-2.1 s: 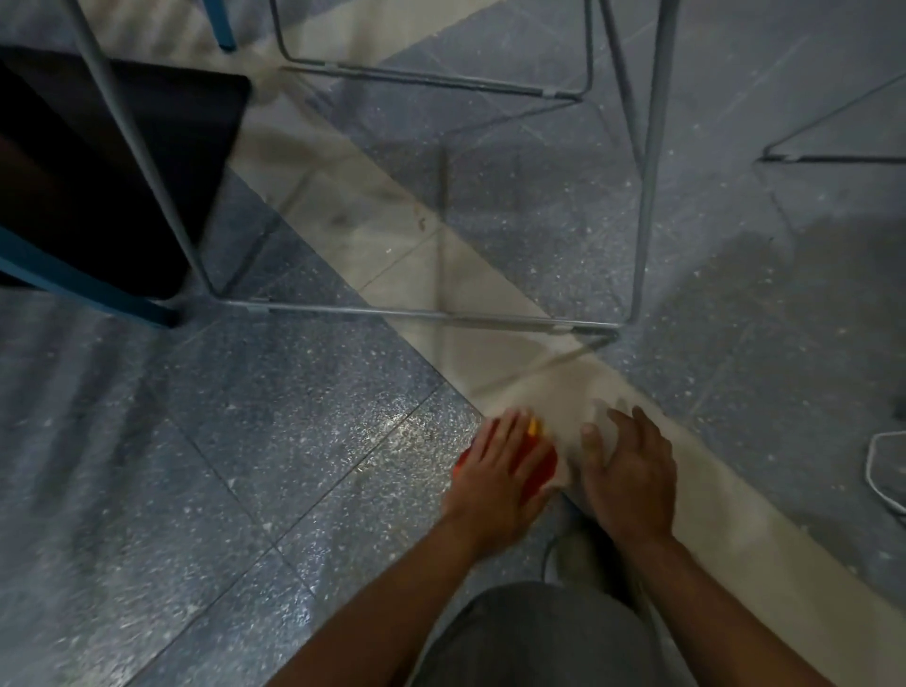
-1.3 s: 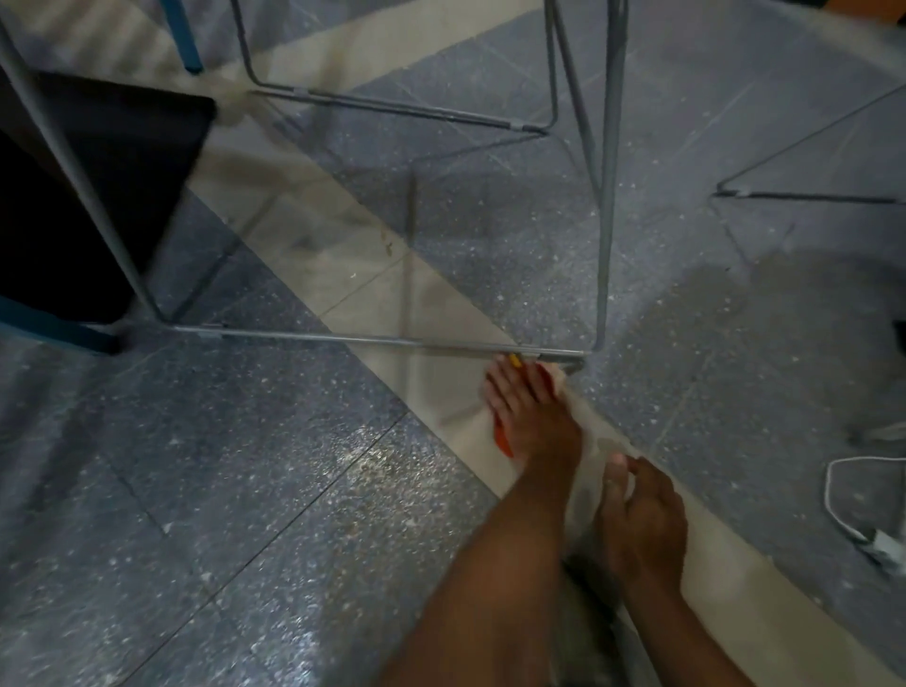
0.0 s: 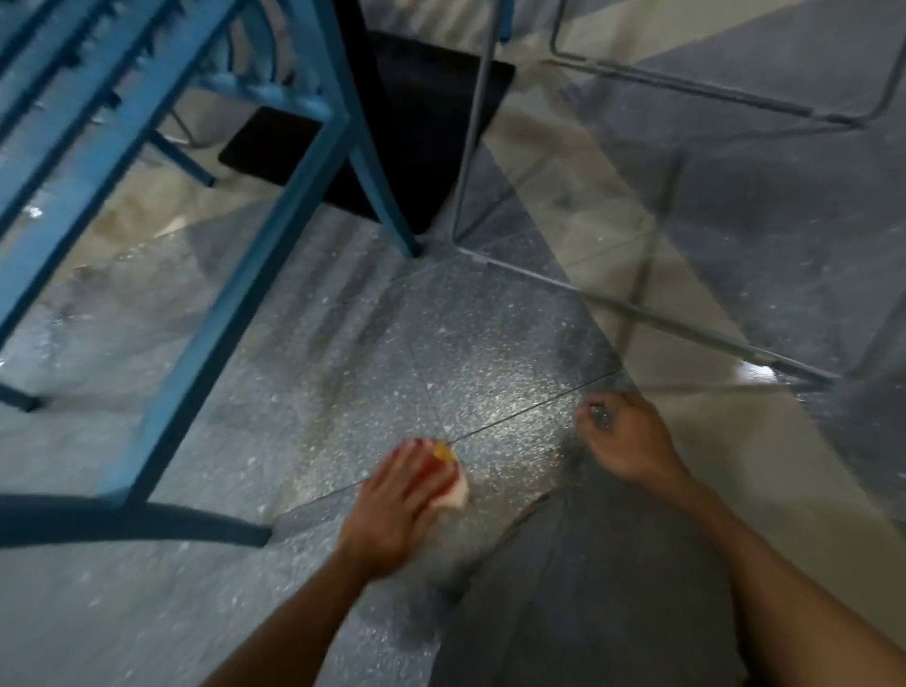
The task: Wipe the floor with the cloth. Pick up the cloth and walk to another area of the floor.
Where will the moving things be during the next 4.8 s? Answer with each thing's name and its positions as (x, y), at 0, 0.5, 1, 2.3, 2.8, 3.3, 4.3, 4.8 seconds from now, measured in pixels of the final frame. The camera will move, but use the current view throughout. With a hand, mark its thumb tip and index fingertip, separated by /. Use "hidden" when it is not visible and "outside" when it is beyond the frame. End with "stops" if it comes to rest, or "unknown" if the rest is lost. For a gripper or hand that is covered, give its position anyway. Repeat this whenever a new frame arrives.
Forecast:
round red and patterned cloth: (426, 479) (453, 523) (415, 436) hidden hidden hidden hidden hidden
left hand: (439, 504)/(449, 462) (481, 517)/(486, 472) (369, 409)/(401, 414) unknown
right hand: (580, 416)/(587, 408) (521, 392)/(532, 396) (499, 385)/(507, 398) unknown

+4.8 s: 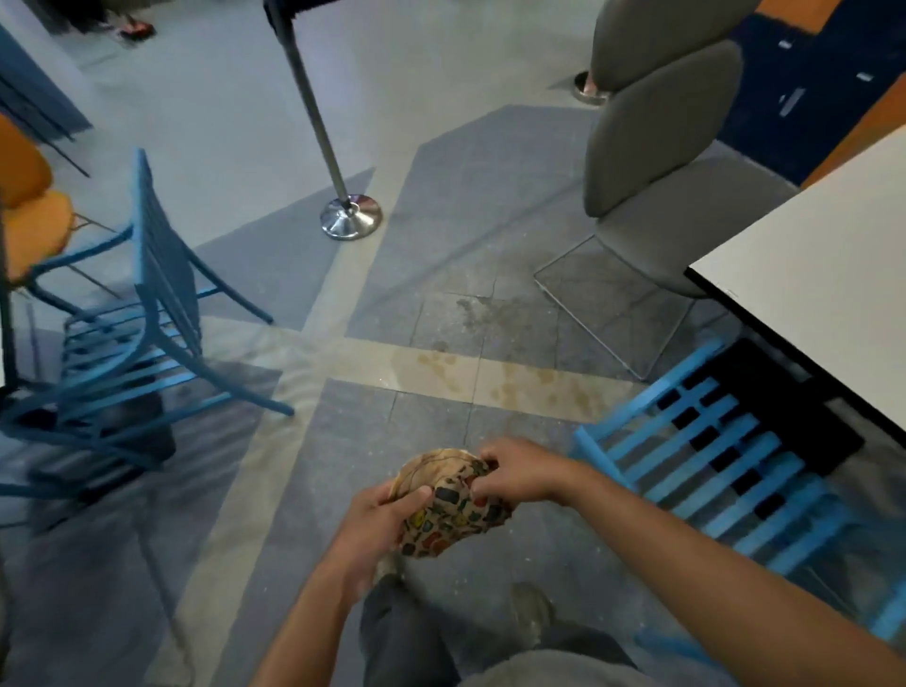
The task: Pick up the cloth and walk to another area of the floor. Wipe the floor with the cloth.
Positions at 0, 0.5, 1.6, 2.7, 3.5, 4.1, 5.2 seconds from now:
round red and patterned cloth: (447, 501) (387, 392) (398, 293) (432, 334) (421, 363) (429, 375) (458, 354)
left hand: (428, 490)/(438, 485) (377, 375)/(382, 378) (394, 294)/(393, 296) (423, 341)/(425, 341) (419, 376)/(434, 367) (430, 392)/(446, 382) (471, 361)/(474, 346)
right hand: (475, 492)/(483, 490) (406, 401)/(411, 406) (396, 300)/(402, 300) (447, 345)/(450, 336) (456, 371)/(464, 361) (467, 381)/(477, 373) (473, 380)/(484, 371)

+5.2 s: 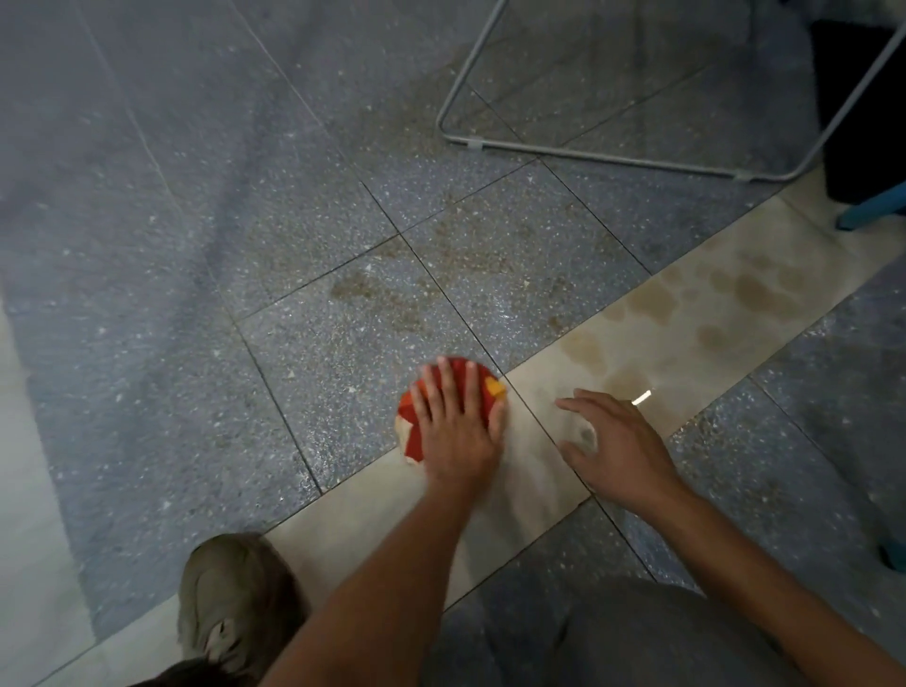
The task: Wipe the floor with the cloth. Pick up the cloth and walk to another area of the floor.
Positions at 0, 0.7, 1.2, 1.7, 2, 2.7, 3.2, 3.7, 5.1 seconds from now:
round red and patterned cloth: (450, 412) (380, 391) (329, 348) (321, 371) (345, 304) (347, 294) (321, 302) (360, 378) hidden
left hand: (499, 403)/(467, 363) (427, 382)/(401, 344) (372, 332)/(344, 300) (361, 387)/(355, 343) (390, 280)/(358, 254) (388, 266)/(354, 246) (364, 279)/(341, 256) (399, 391)/(413, 362) unknown
right hand: (564, 450)/(560, 404) (460, 392)/(483, 320) (452, 390)/(472, 307) stops

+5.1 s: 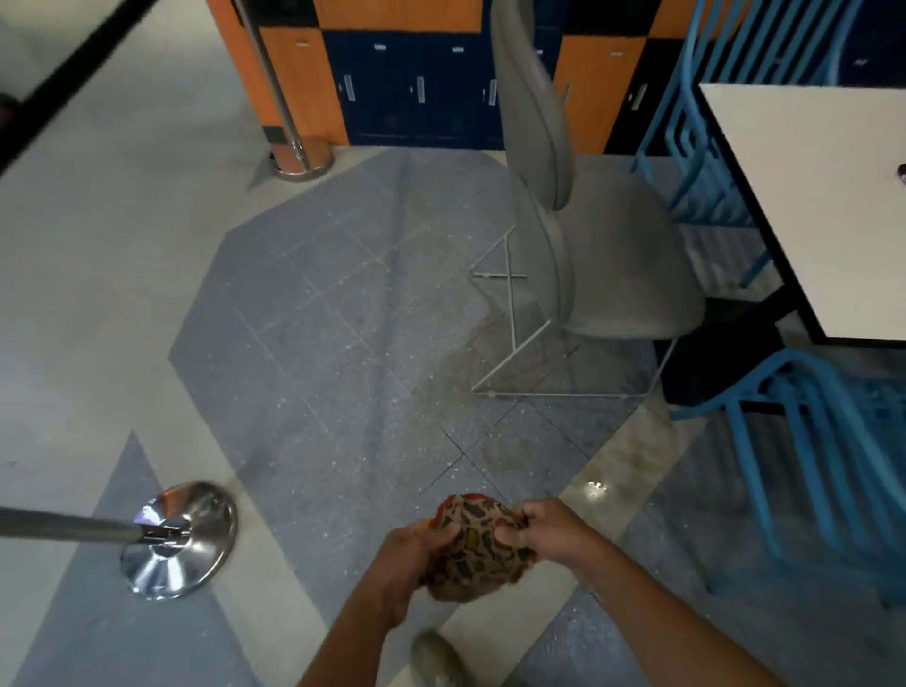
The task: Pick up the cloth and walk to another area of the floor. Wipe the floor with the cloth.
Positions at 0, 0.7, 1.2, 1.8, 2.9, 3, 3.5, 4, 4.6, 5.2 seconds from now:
round red and patterned cloth: (477, 545) (471, 423) (506, 387) (490, 395) (507, 432) (502, 435) (508, 437) (500, 444) (506, 432) (529, 428)
left hand: (463, 530)/(466, 530) (454, 415)/(451, 414) (494, 391)/(497, 383) (484, 396)/(476, 388) (514, 449)/(529, 437) (506, 453)/(520, 446) (519, 454)/(530, 441) (506, 464)/(523, 451) (514, 451)/(530, 437) (542, 446)/(554, 431)
right hand: (495, 536)/(501, 535) (485, 430)/(492, 430) (511, 397)/(518, 401) (492, 403)/(492, 409) (502, 492)/(537, 499) (503, 500)/(539, 507) (505, 505)/(538, 511) (506, 504)/(537, 511) (504, 515)/(536, 532) (505, 516)/(536, 532)

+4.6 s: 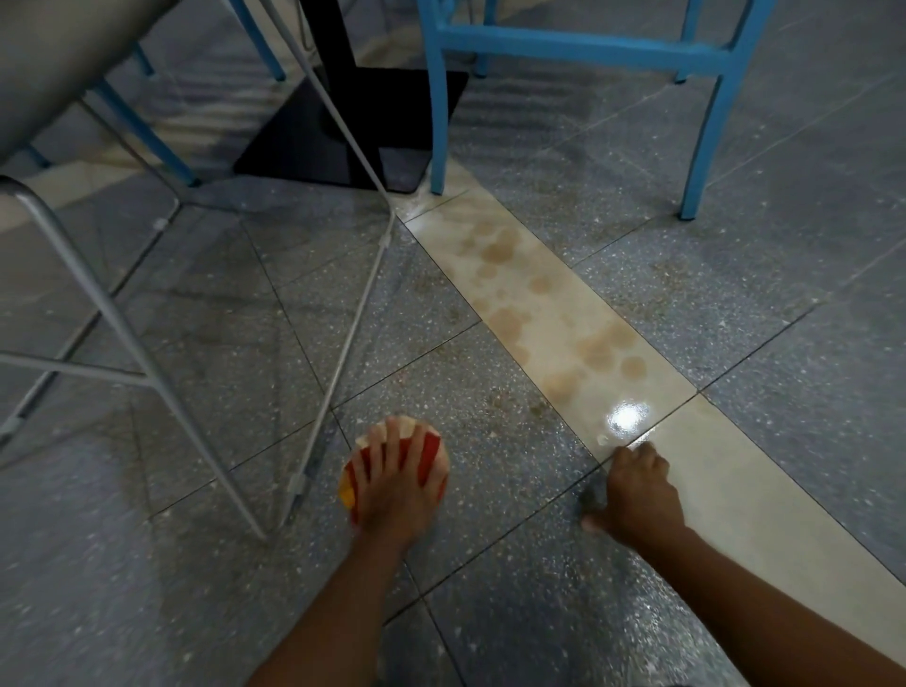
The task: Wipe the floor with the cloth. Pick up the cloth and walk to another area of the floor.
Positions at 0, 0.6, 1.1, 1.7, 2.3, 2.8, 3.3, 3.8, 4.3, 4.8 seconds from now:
round red and patterned cloth: (395, 473) (398, 419) (408, 457) (464, 520) (521, 464) (375, 469) (552, 429) (617, 490) (682, 207) (458, 250)
left hand: (441, 463)/(418, 420) (443, 400)/(417, 369) (449, 471)/(440, 424) (511, 541)/(516, 493) (578, 465)/(571, 423) (388, 463)/(376, 461) (577, 376)/(553, 360) (622, 548)/(521, 447) (720, 302)/(630, 287) (444, 269)/(426, 275)
right hand: (579, 524)/(615, 457) (579, 522)/(615, 457) (583, 521)/(616, 455) (580, 521)/(615, 451) (581, 522)/(618, 454) (582, 525)/(618, 456) (597, 397)/(595, 412) (889, 432)/outside (808, 203)/(777, 204) (488, 249)/(485, 250)

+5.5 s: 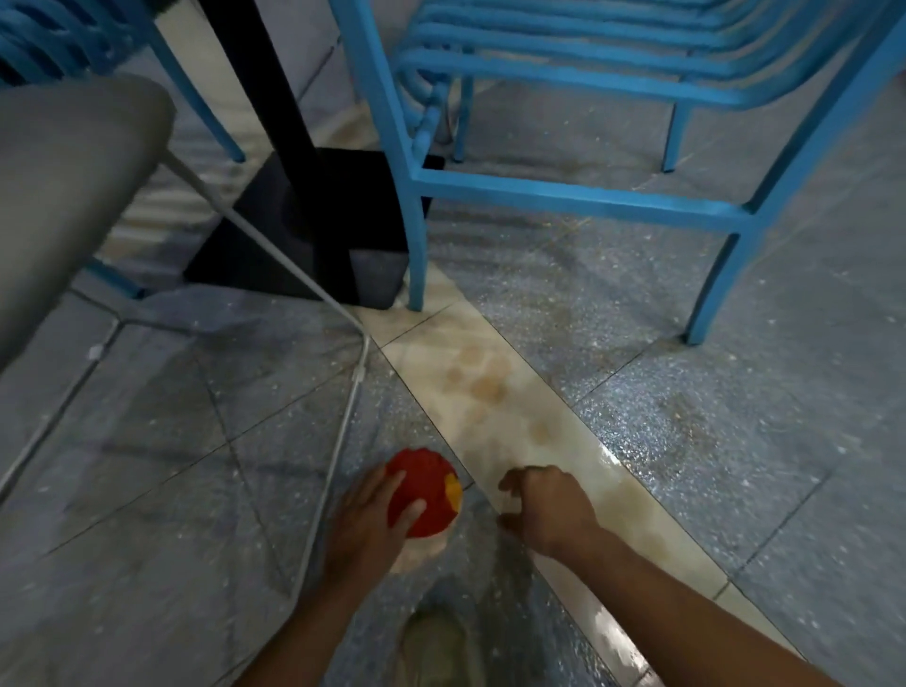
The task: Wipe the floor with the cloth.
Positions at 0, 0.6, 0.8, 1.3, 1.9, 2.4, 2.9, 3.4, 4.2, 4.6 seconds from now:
round red and patterned cloth: (415, 503) (409, 451) (422, 393) (403, 514) (447, 355) (411, 486) (495, 392) (400, 492) (532, 416) (453, 410)
left hand: (423, 502)/(404, 469) (437, 473)/(417, 441) (445, 412)/(437, 374) (419, 551)/(413, 533) (477, 372)/(466, 337) (420, 515)/(427, 488) (522, 412)/(519, 379) (414, 516)/(418, 495) (544, 448)/(555, 418) (459, 438)/(468, 412)
right hand: (497, 519)/(499, 482) (517, 527)/(536, 462) (521, 513)/(542, 445) (517, 521)/(534, 446) (522, 492)/(548, 423) (538, 506)/(564, 436) (559, 533)/(585, 460) (580, 516)/(600, 458) (624, 504)/(671, 450) (625, 523)/(676, 468)

